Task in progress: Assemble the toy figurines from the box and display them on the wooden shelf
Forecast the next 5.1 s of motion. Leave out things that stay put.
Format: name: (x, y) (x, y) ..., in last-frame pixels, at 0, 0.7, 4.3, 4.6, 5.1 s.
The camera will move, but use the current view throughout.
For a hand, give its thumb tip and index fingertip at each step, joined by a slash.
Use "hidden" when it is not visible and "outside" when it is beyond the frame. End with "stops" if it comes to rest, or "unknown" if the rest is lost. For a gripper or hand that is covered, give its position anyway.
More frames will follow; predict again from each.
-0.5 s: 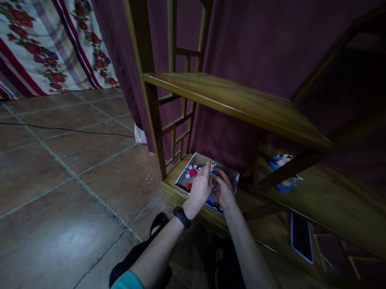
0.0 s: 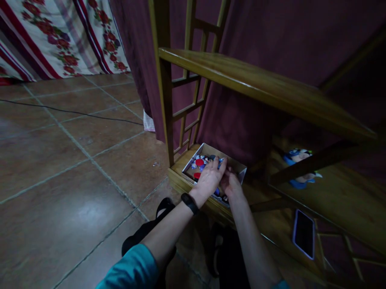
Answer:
left hand: (220, 174)/(228, 160) (220, 174)/(227, 157) (227, 175)/(235, 167) (222, 168)/(225, 158) (221, 166)/(219, 163)

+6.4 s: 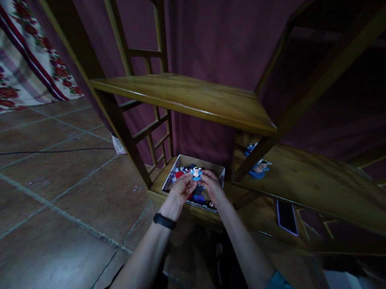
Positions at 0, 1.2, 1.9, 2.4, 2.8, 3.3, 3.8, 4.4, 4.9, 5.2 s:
small figurine on blue base: (197, 173) (195, 173) (195, 173) (194, 174) (196, 174) (196, 174) (196, 174) (196, 179) (191, 193) (196, 209)
left hand: (193, 176)/(191, 174) (193, 175)/(191, 173) (192, 175)/(191, 174) (190, 174)/(190, 174) (193, 175)/(191, 174) (192, 173)/(192, 174) (197, 177)/(194, 174) (202, 188)/(194, 181) (199, 203)/(189, 193) (203, 223)/(192, 208)
right hand: (202, 175)/(200, 173) (202, 173)/(201, 172) (202, 174)/(201, 173) (201, 173)/(200, 172) (202, 174)/(201, 174) (202, 173)/(200, 173) (202, 174)/(200, 173) (202, 180)/(200, 178) (203, 195)/(199, 190) (213, 212)/(205, 205)

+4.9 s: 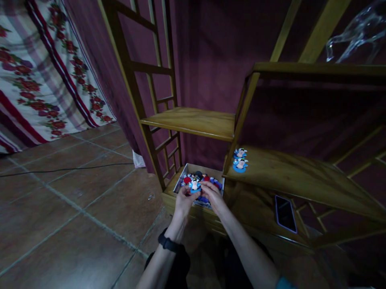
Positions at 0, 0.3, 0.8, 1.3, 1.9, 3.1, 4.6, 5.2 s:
small figurine on blue base: (195, 186) (198, 194) (216, 200) (225, 203) (249, 195) (295, 194) (369, 191) (362, 184)
left hand: (201, 192)/(194, 187) (203, 202)/(196, 195) (226, 214)/(214, 202) (228, 217)/(223, 207) (262, 211)/(245, 194) (307, 210)/(296, 200) (379, 209)/(360, 182) (374, 198)/(361, 175)
right hand: (203, 186)/(201, 184) (208, 195)/(204, 193) (226, 203)/(221, 198) (239, 208)/(232, 203) (264, 205)/(256, 196) (303, 210)/(300, 197) outside outside

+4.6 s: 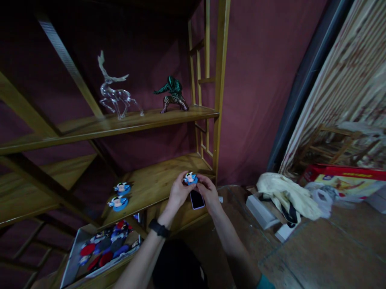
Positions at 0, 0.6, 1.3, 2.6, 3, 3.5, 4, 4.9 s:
small figurine on blue base: (190, 178) (197, 169) (203, 169) stops
left hand: (196, 185)/(190, 172) (202, 175)/(196, 163) (207, 174)/(203, 163) (205, 175)/(201, 164) stops
right hand: (198, 184)/(198, 177) (212, 192)/(209, 189) (228, 213)/(226, 211) (222, 223)/(219, 221) (220, 226)/(217, 225) (218, 231)/(215, 230) (217, 236)/(213, 233) (212, 241)/(209, 236)

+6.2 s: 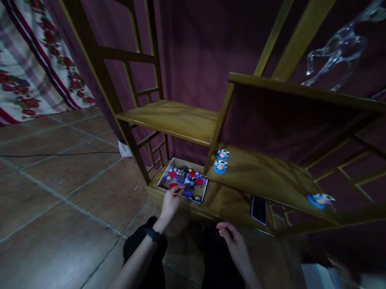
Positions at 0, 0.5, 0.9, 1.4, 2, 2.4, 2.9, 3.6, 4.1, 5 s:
left hand: (184, 191)/(185, 188) (168, 173)/(167, 170) (164, 168)/(164, 165) (166, 168)/(166, 165) (166, 169)/(167, 166) (167, 169)/(168, 166) (169, 170)/(169, 167) (170, 171)/(170, 167) (166, 170)/(166, 166) (161, 169)/(161, 166)
right hand: (223, 229)/(219, 228) (192, 191)/(189, 191) (192, 183)/(189, 177) (184, 183)/(181, 179) (191, 187)/(187, 189) (185, 193)/(186, 189) stops

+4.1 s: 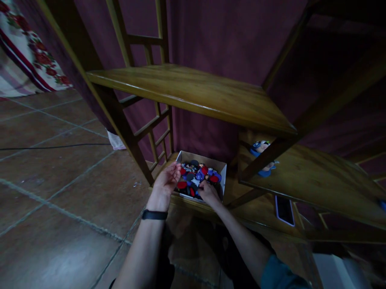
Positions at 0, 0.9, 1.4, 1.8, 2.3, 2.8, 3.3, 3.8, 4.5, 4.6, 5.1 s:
light blue round base: hidden hidden hidden hidden (203, 173) (186, 173) (182, 171) (184, 171) (193, 171) (194, 171) (197, 175)
left hand: (176, 167)/(176, 163) (169, 167)/(169, 163) (171, 166)/(170, 163) (173, 167)/(173, 163) (185, 172)/(185, 168) (187, 174)/(186, 167) (182, 172)/(181, 166) (183, 172)/(182, 165) (193, 171)/(194, 168) (193, 172)/(194, 168) (195, 174)/(196, 171)
right hand: (199, 191)/(199, 187) (200, 192)/(199, 188) (198, 190)/(198, 186) (199, 192)/(197, 185) (208, 173)/(206, 170) (205, 177)/(200, 176) (209, 179)/(204, 177) (199, 183)/(195, 176) (208, 169)/(207, 167) (210, 168)/(208, 167) (205, 172)/(205, 168)

